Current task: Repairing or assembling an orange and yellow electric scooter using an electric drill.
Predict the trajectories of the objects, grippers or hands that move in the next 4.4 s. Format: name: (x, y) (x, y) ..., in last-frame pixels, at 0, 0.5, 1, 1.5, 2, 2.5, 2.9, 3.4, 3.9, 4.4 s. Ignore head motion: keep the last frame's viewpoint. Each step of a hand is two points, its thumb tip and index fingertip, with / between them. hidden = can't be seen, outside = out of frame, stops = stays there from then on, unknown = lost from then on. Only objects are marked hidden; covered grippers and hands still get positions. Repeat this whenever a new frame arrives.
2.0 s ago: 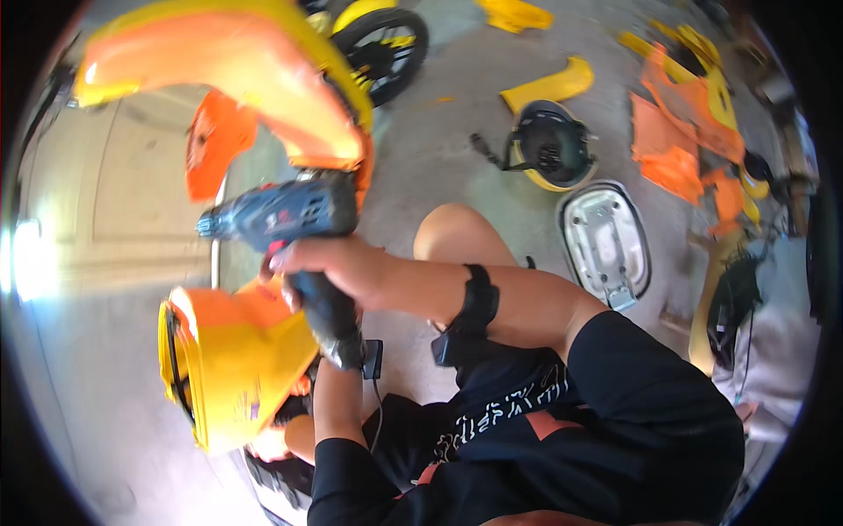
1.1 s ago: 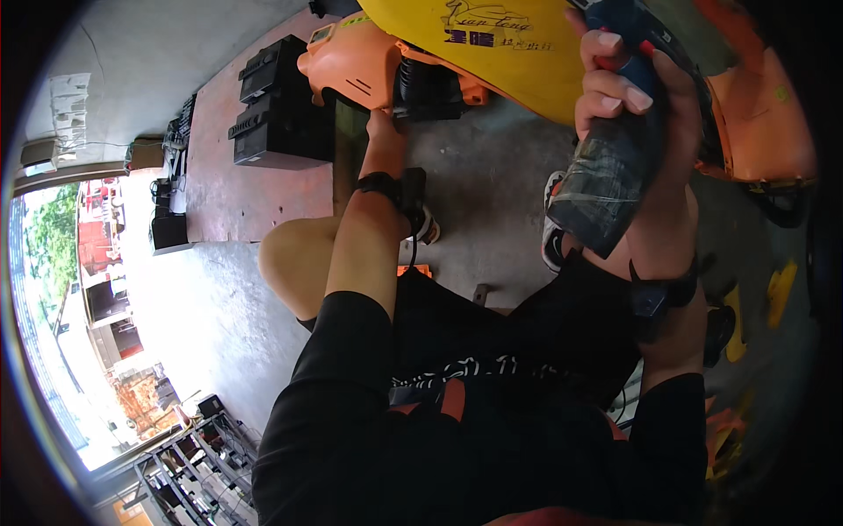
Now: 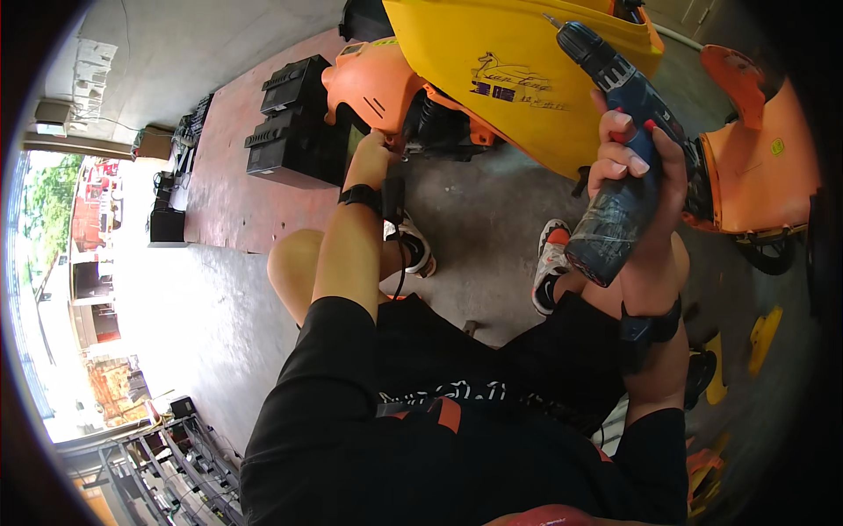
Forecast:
blue cordless drill: (628, 131) (621, 130) (617, 128) (601, 125) (634, 142) (670, 164) (678, 171) (670, 213) hidden hidden
left hand: (394, 143)/(393, 143) (376, 131)/(391, 132) (394, 116)/(396, 132) (399, 127)/(399, 128) (364, 81)/(350, 82) outside (520, 17)/(509, 17) (538, 53)/(525, 37) (498, 49)/(496, 55) unknown
right hand: (664, 132)/(595, 96) (655, 130)/(588, 99) (643, 126)/(584, 98) (628, 125)/(568, 101) (668, 146)/(611, 108) (697, 183)/(664, 140) (700, 177)/(668, 145) (680, 183)/(662, 180) (724, 471)/(709, 480) outside

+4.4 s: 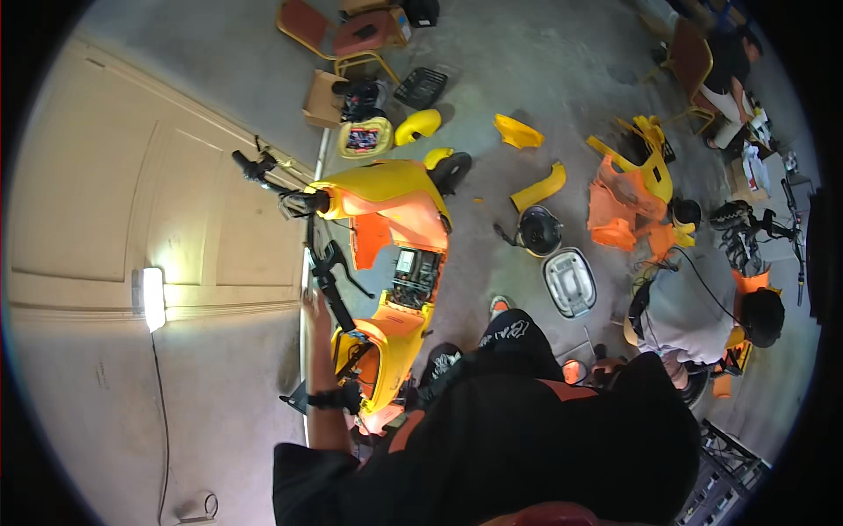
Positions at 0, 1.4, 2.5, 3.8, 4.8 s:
blue cordless drill: hidden (537, 132) (487, 41) (260, 210) (260, 294)
left hand: (318, 289)/(304, 286) (340, 294)/(317, 309) (345, 267)/(343, 295) (247, 166)/(254, 174) (259, 183)/(265, 192)
right hand: (599, 376)/(596, 374) (542, 140)/(547, 143) (497, 40)/(502, 42) (256, 200)/(256, 202) (252, 281)/(253, 285)

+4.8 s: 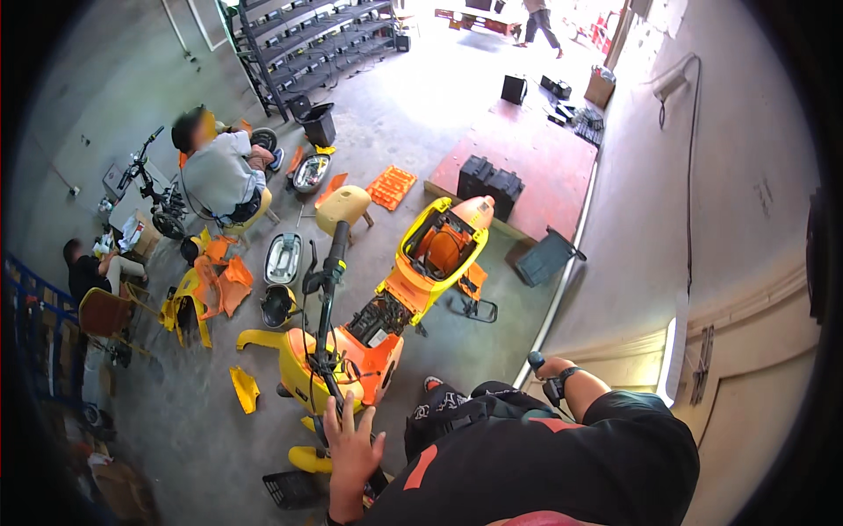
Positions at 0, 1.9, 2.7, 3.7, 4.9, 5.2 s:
blue cordless drill: (536, 360) (555, 316) (531, 293) (504, 261) stops
left hand: (380, 436)/(369, 411) (419, 305)/(419, 308) (450, 268)/(447, 270) (448, 258)/(444, 265) stops
right hand: (539, 378)/(545, 377) (549, 324)/(551, 332) (527, 288)/(524, 291) (503, 255)/(499, 256) stops

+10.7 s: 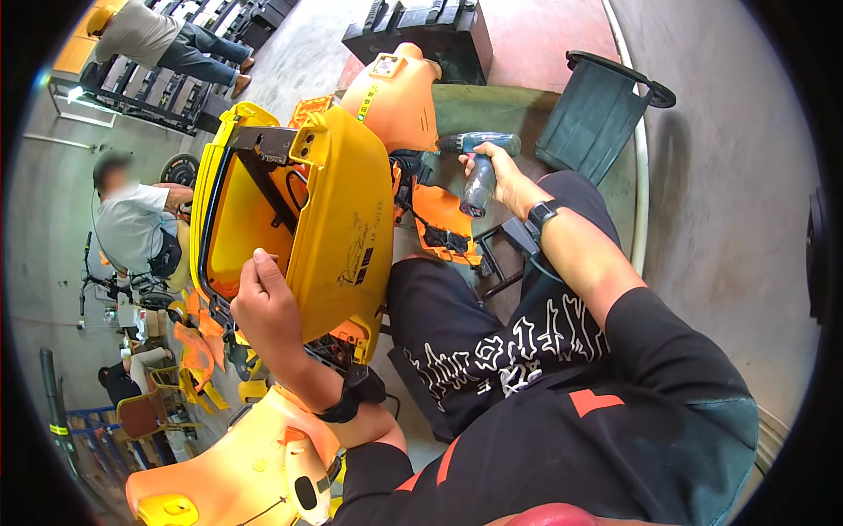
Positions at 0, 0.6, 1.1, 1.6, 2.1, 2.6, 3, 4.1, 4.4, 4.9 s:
blue cordless drill: (481, 160) (487, 160) (487, 156) (485, 150) (489, 155) (488, 155) (489, 152) (495, 151) (500, 147) (518, 134)
left hand: (259, 252)/(269, 263) (261, 251)/(272, 264) (314, 322)/(336, 297) (440, 163)/(441, 159) (446, 150)/(428, 136) (450, 157)/(433, 138) (449, 149)/(437, 138) (447, 145)/(444, 141) (444, 141)/(441, 139) (449, 150)/(444, 144)
right hand: (476, 147)/(471, 153) (479, 146)/(470, 153) (479, 143)/(473, 151) (478, 142)/(474, 148) (481, 145)/(474, 151) (483, 145)/(477, 150) (481, 146)/(474, 152) (487, 147)/(481, 150) (496, 140)/(488, 143) (517, 123)/(503, 128)

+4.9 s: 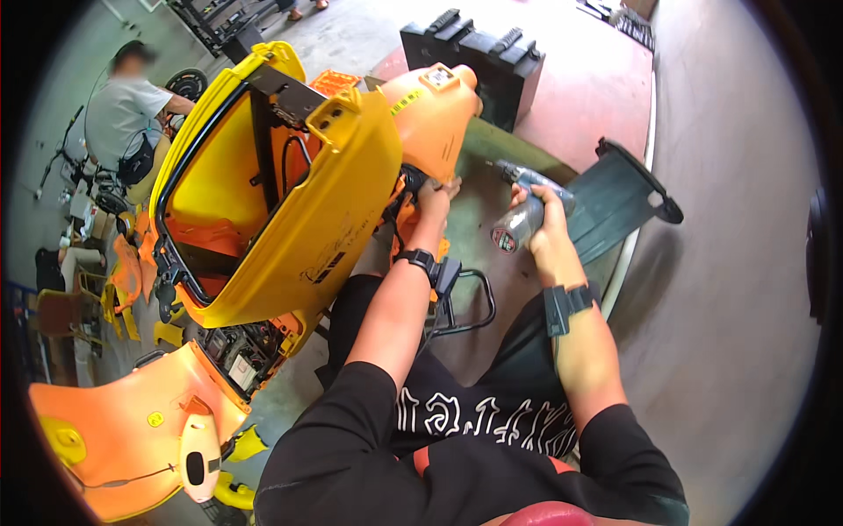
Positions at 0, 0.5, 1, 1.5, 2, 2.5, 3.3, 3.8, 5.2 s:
blue cordless drill: (529, 197) (557, 204) (564, 223) (558, 222) (553, 223) (586, 209) (480, 256) (531, 270) (423, 274)
orange plastic panel with black bracket and wiring: (406, 234) (406, 234) (406, 234) (406, 234) (406, 234) (406, 234) (420, 255) (456, 233) (434, 231)
small dark screws: hidden hidden hidden hidden hidden (493, 246) hidden hidden (396, 260)
left hand: (452, 182)/(450, 174) (477, 211)/(463, 198) (514, 270)/(509, 257) (481, 233)/(470, 226) (477, 227)/(473, 218) (499, 224)/(504, 237) (405, 266)/(411, 262) (466, 254)/(472, 261) (388, 247)/(395, 237)
right hand: (533, 186)/(517, 185) (560, 188)/(544, 187) (573, 205)/(552, 201) (567, 207)/(547, 204) (561, 211)/(545, 207) (599, 200)/(580, 195) (484, 279)/(470, 250) (538, 294)/(528, 265) (410, 289)/(410, 271)

